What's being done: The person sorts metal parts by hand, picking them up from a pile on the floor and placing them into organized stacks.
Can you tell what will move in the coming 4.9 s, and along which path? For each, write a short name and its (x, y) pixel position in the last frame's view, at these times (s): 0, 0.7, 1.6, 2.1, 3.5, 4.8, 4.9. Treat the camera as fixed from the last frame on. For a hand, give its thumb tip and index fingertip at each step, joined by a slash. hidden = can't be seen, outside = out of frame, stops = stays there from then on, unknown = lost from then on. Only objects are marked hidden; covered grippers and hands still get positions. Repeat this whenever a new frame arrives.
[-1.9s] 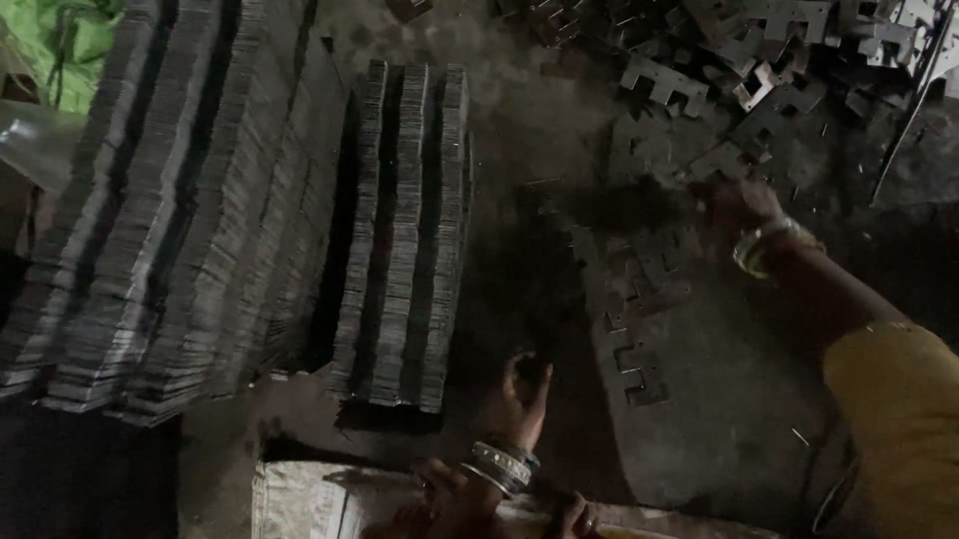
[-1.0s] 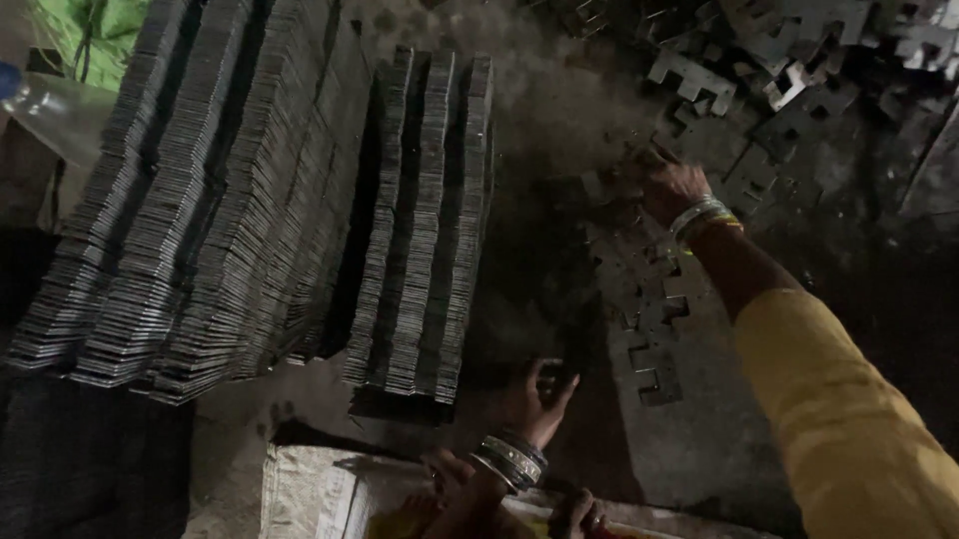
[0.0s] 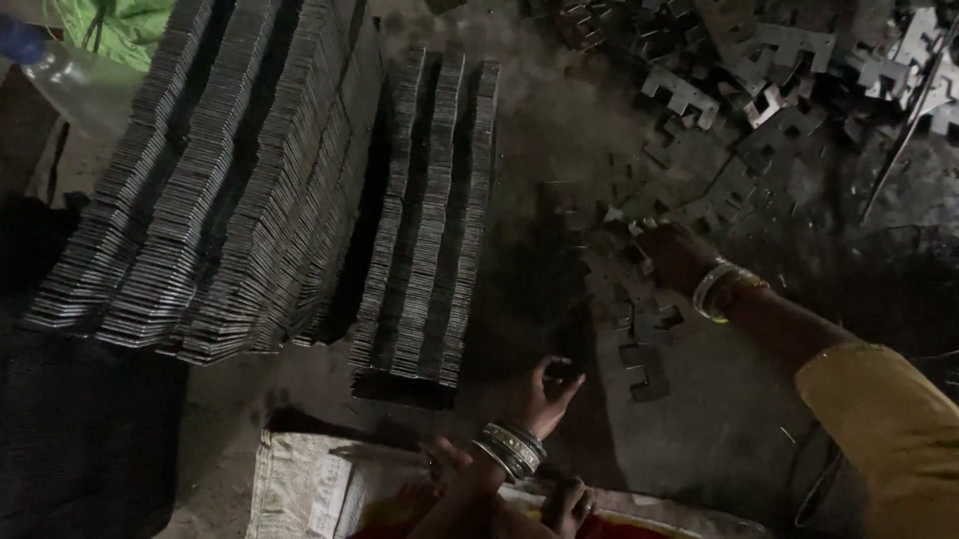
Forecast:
bunch of E-shaped metal plates: hidden (544, 353) (526, 366) (538, 368) (534, 372) (540, 368) (544, 367)
left hand: (581, 381)/(567, 366) (546, 344)/(550, 329) (506, 337)/(515, 333) (506, 338)/(516, 333) (530, 364)/(541, 352) (518, 336)/(523, 340) (522, 339)/(526, 340)
right hand: (651, 260)/(632, 229) (607, 309)/(603, 279) (586, 318)/(567, 283) (559, 242)/(584, 226) (568, 230)/(608, 194) (631, 289)/(627, 251) (643, 270)/(643, 238)

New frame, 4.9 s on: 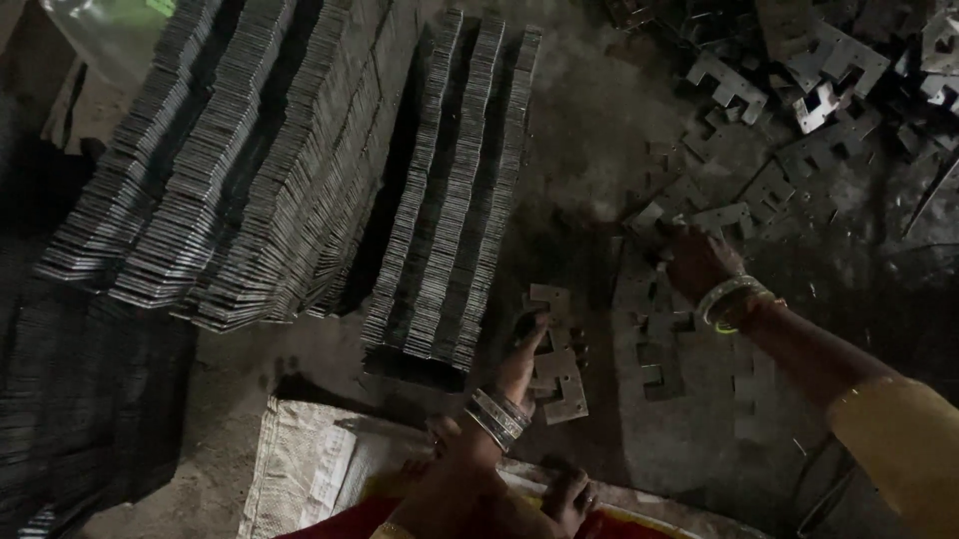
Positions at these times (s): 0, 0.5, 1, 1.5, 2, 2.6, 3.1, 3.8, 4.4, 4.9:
bunch of E-shaped metal plates: (557, 355) (563, 354) (569, 364) (571, 361) (575, 358) (576, 367) (574, 364) (574, 371) (570, 366) (568, 363)
left hand: (538, 324)/(541, 327) (540, 317)/(554, 318) (564, 330)/(568, 329) (551, 324)/(565, 328) (534, 309)/(571, 323) (521, 320)/(533, 310) (549, 332)/(550, 317) (565, 341)/(575, 330) (557, 335)/(563, 323) (545, 331)/(553, 314)
right hand: (666, 265)/(668, 232) (644, 311)/(627, 289) (679, 220)/(673, 201) (701, 305)/(716, 251) (704, 308)/(715, 278) (697, 326)/(677, 306) (718, 302)/(697, 288) (668, 279)/(624, 252) (630, 248)/(618, 230) (635, 286)/(634, 260)

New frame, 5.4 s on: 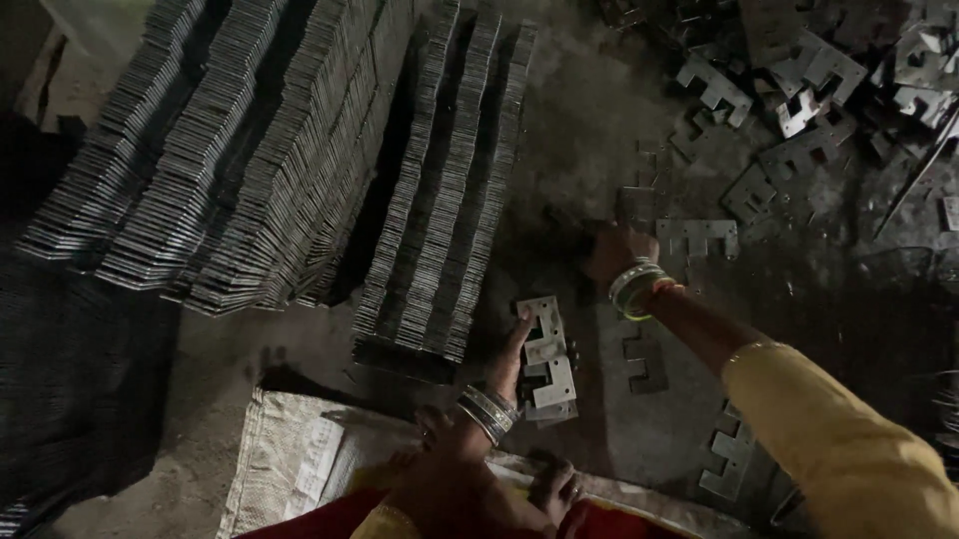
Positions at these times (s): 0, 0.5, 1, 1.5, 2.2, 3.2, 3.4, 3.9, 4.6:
bunch of E-shaped metal plates: (548, 359) (544, 357) (544, 356) (549, 362) (560, 359) (566, 381) (585, 390) (581, 387) (605, 379)
dark E-shaped metal plate: (646, 361) (646, 361) (646, 361) (646, 361) (668, 355) hidden hidden hidden hidden
grey E-shaped metal plate: (728, 457) (728, 457) (728, 457) (728, 457) (728, 457) (736, 450) (760, 462) (708, 424) hidden
left hand: (524, 320)/(538, 319) (519, 316)/(538, 315) (517, 313)/(542, 317) (520, 324)/(551, 331) (555, 332)/(568, 325) (559, 355)/(566, 342) (584, 370)/(587, 357) (583, 383)/(588, 373) (589, 395)/(590, 351)
right hand: (585, 261)/(599, 249) (589, 293)/(601, 280) (596, 307)/(601, 296) (668, 332)/(665, 288) (668, 373)/(670, 330) (740, 434)/(782, 427) (754, 438)/(800, 428) (705, 416)/(718, 389) (644, 418)/(673, 383)

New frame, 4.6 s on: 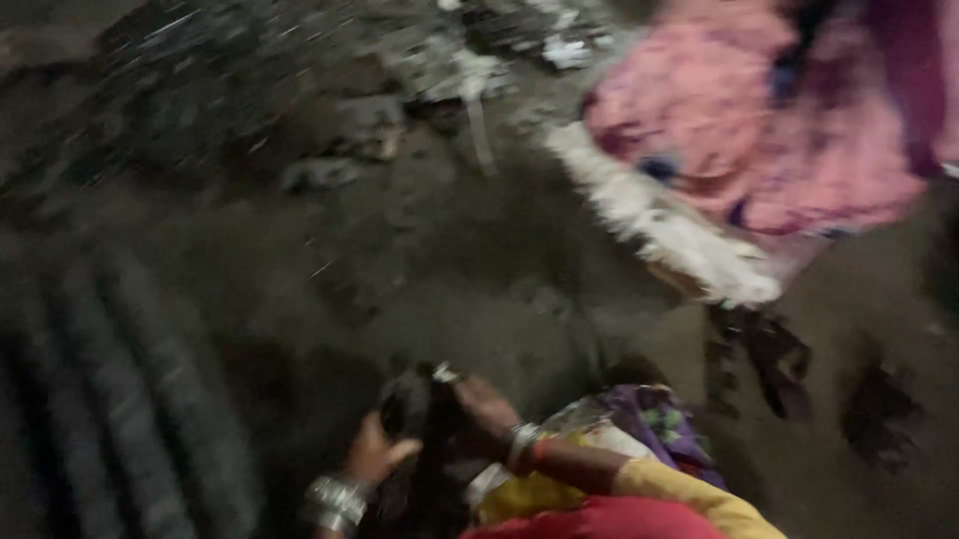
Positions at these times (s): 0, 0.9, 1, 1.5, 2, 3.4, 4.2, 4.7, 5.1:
bunch of E-shaped metal plates: (411, 419) (360, 451) (370, 452) (386, 457) (382, 447) (379, 460) (379, 459) (418, 436) (398, 437)
left hand: (416, 440)/(395, 406) (347, 451)/(364, 439) (352, 449)/(369, 434) (356, 456)/(373, 436) (391, 456)/(388, 443) (372, 455)/(389, 441) (370, 448)/(381, 434) (427, 457)/(411, 418) (413, 441)/(398, 421)
right hand: (453, 421)/(443, 382) (489, 345)/(496, 339) (476, 366)/(481, 355) (520, 339)/(523, 331) (439, 417)/(429, 368) (445, 388)/(449, 354) (462, 395)/(459, 366) (419, 457)/(403, 397) (439, 444)/(429, 399)

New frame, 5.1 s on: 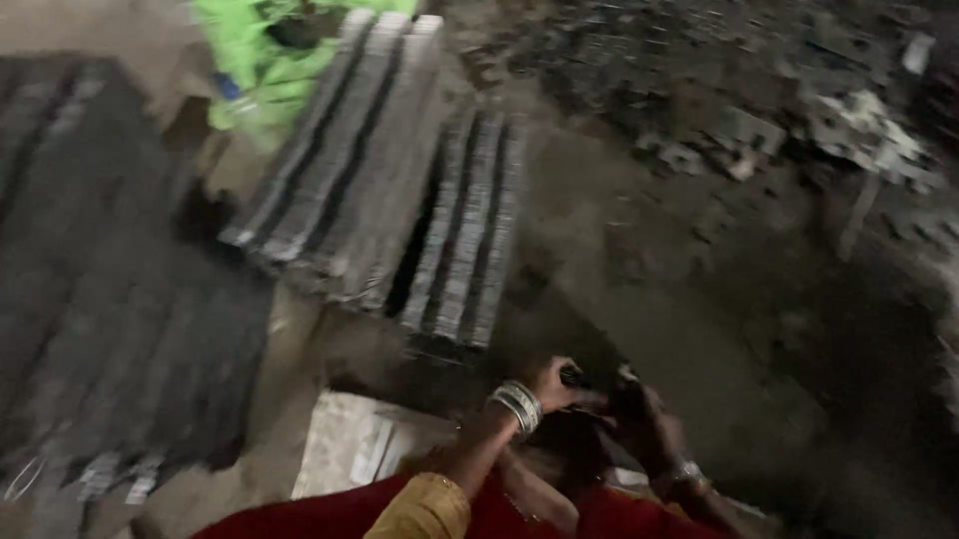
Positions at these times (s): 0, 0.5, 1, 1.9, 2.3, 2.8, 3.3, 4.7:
bunch of E-shaped metal plates: (575, 383) (562, 376) (384, 380) (385, 358) (369, 365) (395, 390) (357, 354) (396, 309)
shiny E-shaped metal plate: hidden hidden hidden hidden hidden hidden (471, 299) (516, 337)
left hand: (589, 393)/(579, 373) (569, 366)/(549, 339) (396, 367)/(391, 359) (366, 349)/(387, 342) (389, 360)/(379, 350) (416, 389)/(400, 377) (367, 343)/(371, 340) (401, 306)/(406, 289)
right hand: (600, 414)/(617, 374) (577, 414)/(581, 366) (566, 404)/(573, 362) (439, 388)/(433, 345) (443, 383)/(446, 342) (455, 395)/(462, 349) (477, 370)/(479, 348) (502, 355)/(509, 332)

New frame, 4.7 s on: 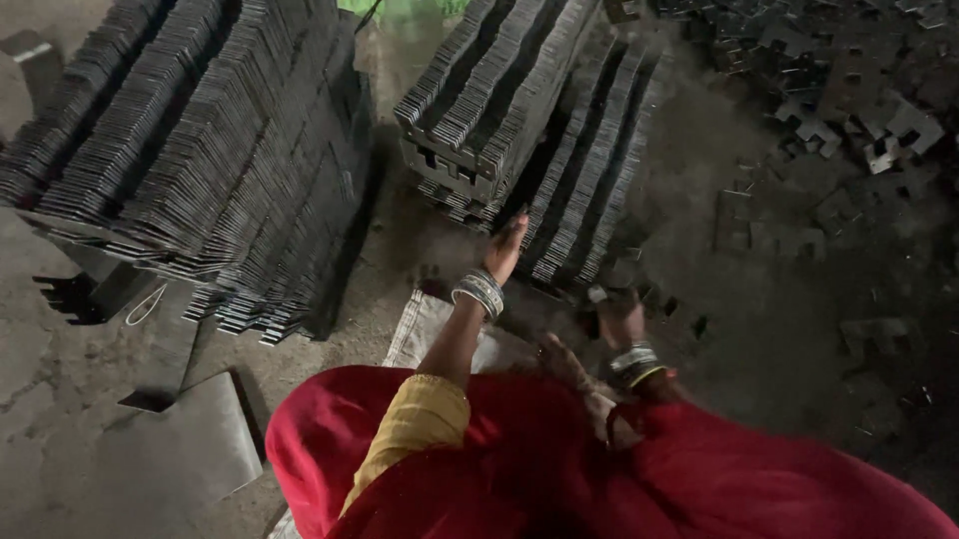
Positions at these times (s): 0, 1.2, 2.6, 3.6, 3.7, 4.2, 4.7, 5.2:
bunch of E-shaped metal plates: (514, 228) (498, 241) (489, 250) (495, 248) (494, 247) (498, 247) (502, 258) (505, 256)
shiny E-shaped metal plate: (620, 284) (655, 298) (652, 316) (664, 316) (659, 306) (573, 268) (564, 260) hidden
left hand: (523, 224)/(525, 211) (511, 239)/(506, 223) (508, 255)/(503, 241) (513, 250)/(506, 241) (514, 249)/(508, 244) (515, 250)/(508, 241) (519, 254)/(509, 265) (521, 249)/(502, 243)
right hand: (603, 299)/(612, 279) (660, 314)/(658, 306) (673, 334)/(680, 294) (684, 345)/(688, 324) (678, 325)/(688, 298) (575, 290)/(567, 264) (563, 291)/(552, 264) (558, 289)/(543, 256)

